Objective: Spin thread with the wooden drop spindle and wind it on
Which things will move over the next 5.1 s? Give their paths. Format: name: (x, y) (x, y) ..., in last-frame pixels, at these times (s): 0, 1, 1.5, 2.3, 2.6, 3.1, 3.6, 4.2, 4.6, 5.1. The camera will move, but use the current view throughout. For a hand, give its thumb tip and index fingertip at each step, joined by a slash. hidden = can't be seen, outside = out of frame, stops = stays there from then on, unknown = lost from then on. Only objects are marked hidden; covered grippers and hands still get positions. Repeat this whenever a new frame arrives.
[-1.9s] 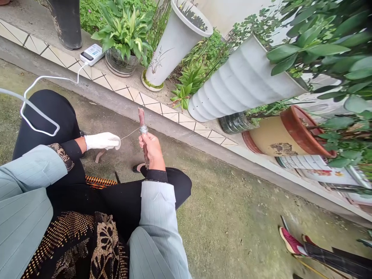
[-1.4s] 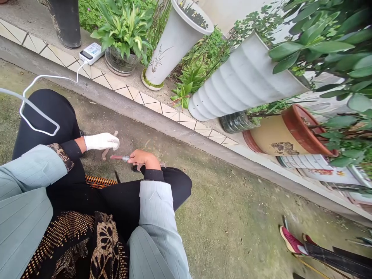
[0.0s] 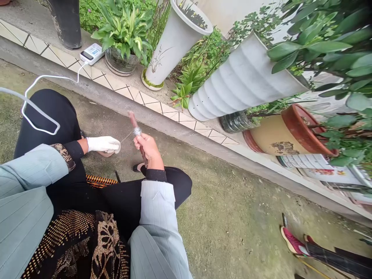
wooden stick wound with thread: (139, 137) (137, 139) (152, 134) (145, 134) (131, 149) (125, 156) (129, 155) (141, 136) (125, 158) (137, 143)
right hand: (134, 138)/(135, 143) (133, 141)/(134, 145) (149, 133)/(147, 135) (140, 137)/(138, 139) (130, 152)/(131, 154) (126, 160)/(128, 161) (129, 158)/(131, 159) (136, 136)/(137, 140) (126, 161)/(128, 162) (136, 147)/(137, 150)

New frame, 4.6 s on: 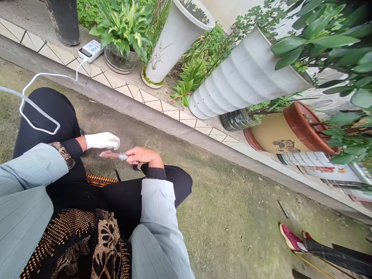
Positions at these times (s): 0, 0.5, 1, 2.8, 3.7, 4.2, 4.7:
wooden stick wound with thread: (125, 157) (138, 142) (132, 143) (132, 140) (137, 140) (124, 160) (132, 147)
curved wooden drop spindle: (109, 150) (105, 156) (105, 153) (104, 151) (102, 153) (102, 153) (104, 155)
right hand: (126, 160)/(128, 161) (136, 146)/(137, 149) (130, 147)/(131, 149) (130, 143)/(131, 146) (134, 142)/(136, 145) (125, 165)/(128, 165) (130, 152)/(131, 154)

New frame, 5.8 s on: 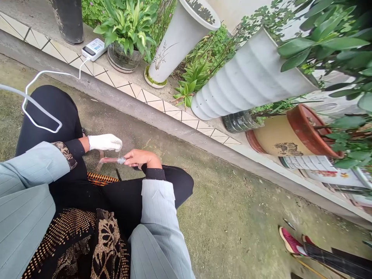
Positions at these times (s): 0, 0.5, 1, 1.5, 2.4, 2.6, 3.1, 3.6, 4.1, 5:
wooden stick wound with thread: (124, 161) (132, 144) (143, 134) (127, 155) (126, 159) (129, 147) (140, 141) (137, 138) (125, 159) (125, 155)
curved wooden drop spindle: (102, 157) (104, 154) (105, 154) (103, 152) (102, 154) (104, 152) (108, 152) (103, 152) (104, 153) (103, 155)
right hand: (126, 163)/(128, 164) (129, 145)/(134, 149) (141, 132)/(139, 140) (124, 156)/(132, 159) (122, 160)/(128, 161) (126, 148)/(129, 153) (135, 142)/(140, 148) (133, 136)/(134, 144) (121, 161)/(130, 164) (122, 157)/(129, 162)

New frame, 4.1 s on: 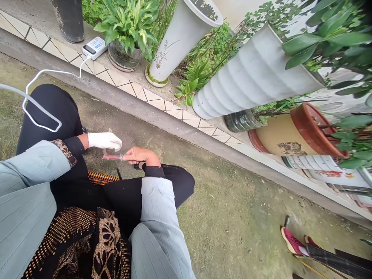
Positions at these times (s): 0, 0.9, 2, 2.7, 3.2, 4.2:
wooden stick wound with thread: (125, 158) (125, 154) (137, 140) (142, 134) (124, 159) (130, 147)
right hand: (121, 160)/(130, 163) (122, 156)/(129, 161) (132, 136)/(136, 144) (140, 129)/(139, 138) (121, 160)/(129, 163) (129, 145)/(131, 151)

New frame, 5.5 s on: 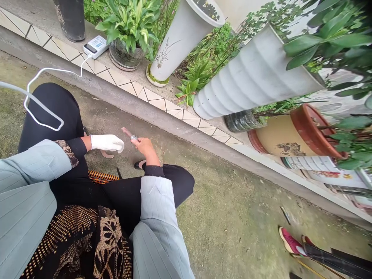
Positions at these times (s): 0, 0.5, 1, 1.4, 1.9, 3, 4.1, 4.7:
wooden stick wound with thread: (136, 141) (126, 156) (136, 142) (126, 152) (131, 140) (138, 140) (130, 153) (134, 140)
left hand: (122, 149)/(119, 153) (123, 146)/(118, 149) (123, 146)/(120, 149) (121, 136)/(119, 140) (123, 145)/(119, 149) (124, 150)/(119, 154) (123, 146)/(119, 149) (123, 146)/(120, 150)
right hand: (131, 140)/(136, 146) (124, 158)/(130, 160) (131, 142)/(137, 148) (123, 151)/(130, 157) (128, 139)/(130, 146) (134, 138)/(137, 145) (126, 153)/(133, 157) (132, 137)/(133, 144)

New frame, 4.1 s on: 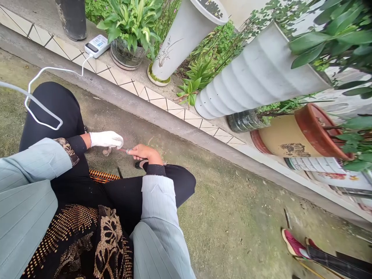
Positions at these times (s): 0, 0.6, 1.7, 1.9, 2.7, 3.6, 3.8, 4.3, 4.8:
wooden stick wound with thread: (131, 153) (135, 139) (141, 135) (143, 136) (142, 135) (129, 153) (143, 135) (125, 161) (148, 134)
right hand: (126, 153)/(134, 156) (132, 136)/(134, 144) (141, 130)/(140, 138) (138, 133)/(140, 141) (141, 133)/(140, 139) (127, 154)/(130, 157) (139, 132)/(139, 140) (122, 164)/(129, 164) (143, 129)/(144, 137)

